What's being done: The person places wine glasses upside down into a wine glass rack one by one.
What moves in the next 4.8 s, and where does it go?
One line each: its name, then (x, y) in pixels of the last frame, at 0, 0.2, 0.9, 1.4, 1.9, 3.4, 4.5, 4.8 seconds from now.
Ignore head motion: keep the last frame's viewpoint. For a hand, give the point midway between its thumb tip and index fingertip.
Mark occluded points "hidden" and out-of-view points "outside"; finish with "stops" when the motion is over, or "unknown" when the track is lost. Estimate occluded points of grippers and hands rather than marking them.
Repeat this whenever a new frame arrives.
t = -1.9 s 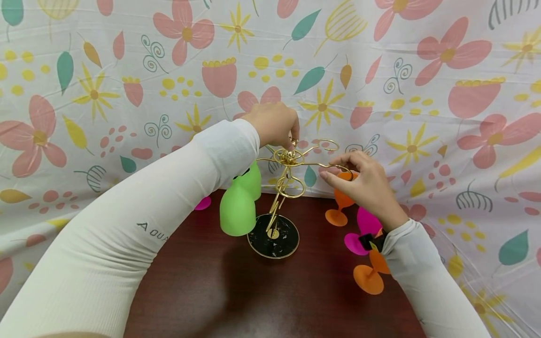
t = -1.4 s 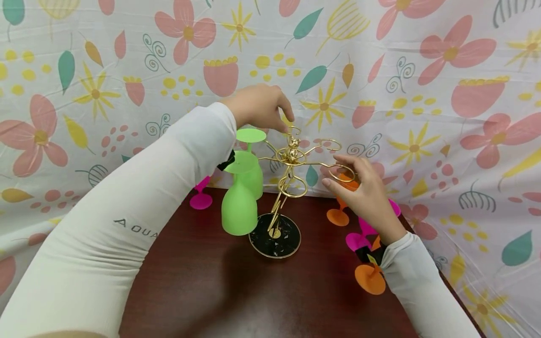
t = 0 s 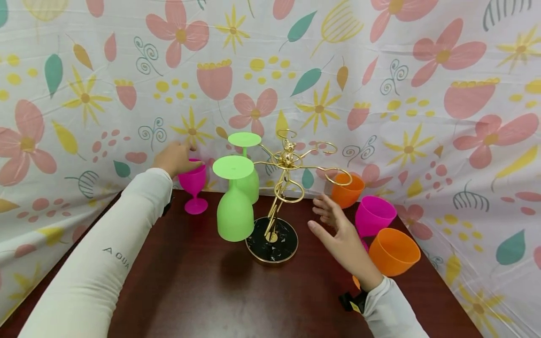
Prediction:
pink plastic wine glass: (194, 185) (194, 185) (196, 185) (197, 185) (197, 188) (187, 231) (215, 253) (221, 257)
left hand: (208, 157) (211, 160) (211, 165) (209, 167) (211, 169) (195, 204) unknown
right hand: (324, 208) (314, 218) (301, 234) (298, 238) (298, 240) (301, 242) (298, 246) (290, 253)

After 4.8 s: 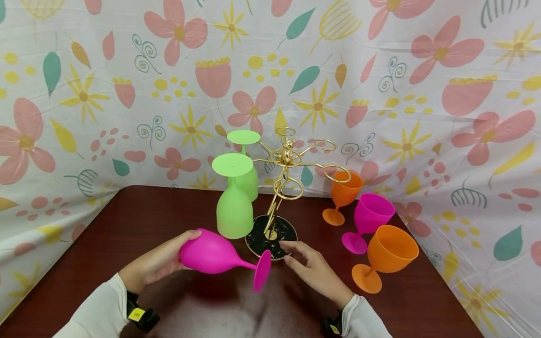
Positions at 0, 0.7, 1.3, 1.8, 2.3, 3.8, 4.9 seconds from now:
pink plastic wine glass: (221, 255) (237, 264) (248, 271) (254, 274) (261, 272) (258, 268) (246, 240)
left hand: (207, 235) (226, 248) (239, 261) (247, 266) unknown
right hand: (289, 251) (275, 262) (276, 258) (280, 253) (284, 256) (300, 237) (342, 172)

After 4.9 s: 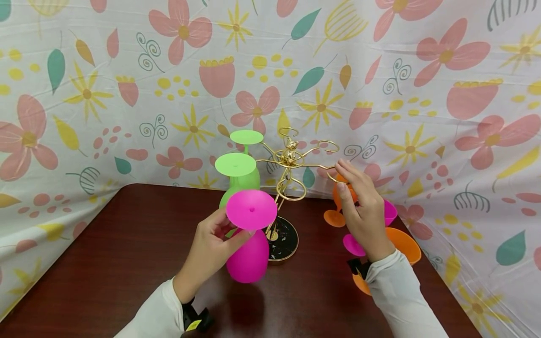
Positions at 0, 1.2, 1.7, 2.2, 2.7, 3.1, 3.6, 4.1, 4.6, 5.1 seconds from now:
pink plastic wine glass: (249, 241) (273, 216) (278, 217) (287, 219) (290, 223) stops
gold wire glass rack with black base: (281, 195) (281, 195) (281, 195) (281, 195) (281, 195) (281, 195) (281, 195) (281, 195) (281, 195) (290, 166)
left hand: (259, 220) (287, 189) (291, 192) (300, 201) (302, 206) (287, 210) (273, 202) (288, 167) (309, 123) (303, 137)

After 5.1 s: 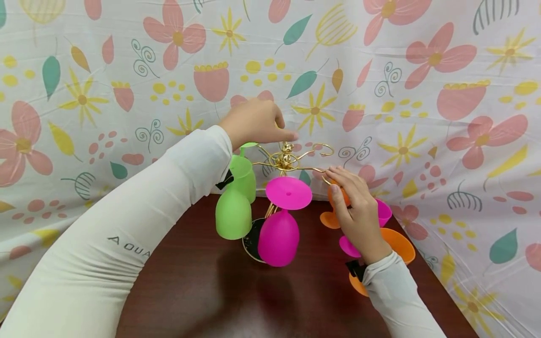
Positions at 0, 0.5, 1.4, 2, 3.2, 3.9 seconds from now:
gold wire glass rack with black base: (283, 168) (283, 168) (281, 169) (282, 169) (281, 170) (284, 186)
left hand: (296, 139) (295, 148) (293, 146) (296, 146) (300, 152) (300, 154)
right hand: (337, 179) (338, 179) (344, 136) (321, 140) (326, 153) (330, 161)

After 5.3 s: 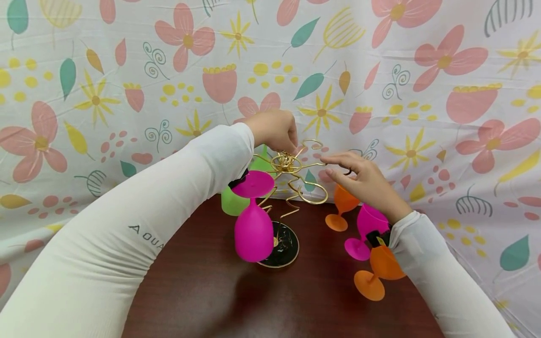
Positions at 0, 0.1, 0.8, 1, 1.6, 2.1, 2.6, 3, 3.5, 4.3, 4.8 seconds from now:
left hand: (302, 152) (302, 153) (300, 153) (301, 153) (300, 153) (301, 154) (302, 156) (303, 156) (294, 150) (265, 176) (225, 194)
right hand: (333, 166) (332, 167) (332, 179) (333, 176) (327, 176) (327, 179) (328, 182) (329, 183) (331, 184) (344, 186) (353, 198)

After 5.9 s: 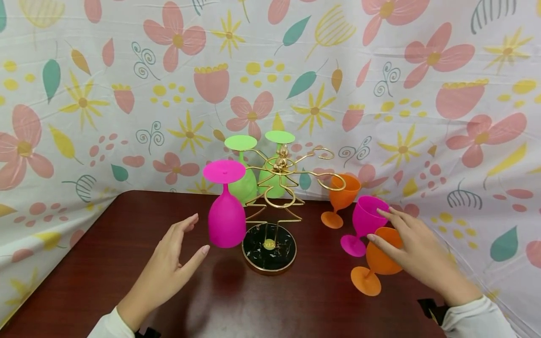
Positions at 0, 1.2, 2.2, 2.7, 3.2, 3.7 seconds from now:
orange plastic wine glass: (382, 258) (372, 256) (327, 257) (308, 266) (298, 270) (292, 271)
left hand: (211, 232) (214, 246) (244, 262) (272, 268) (298, 265) (296, 265)
right hand: (382, 224) (381, 230) (357, 232) (327, 250) (310, 257) (305, 258)

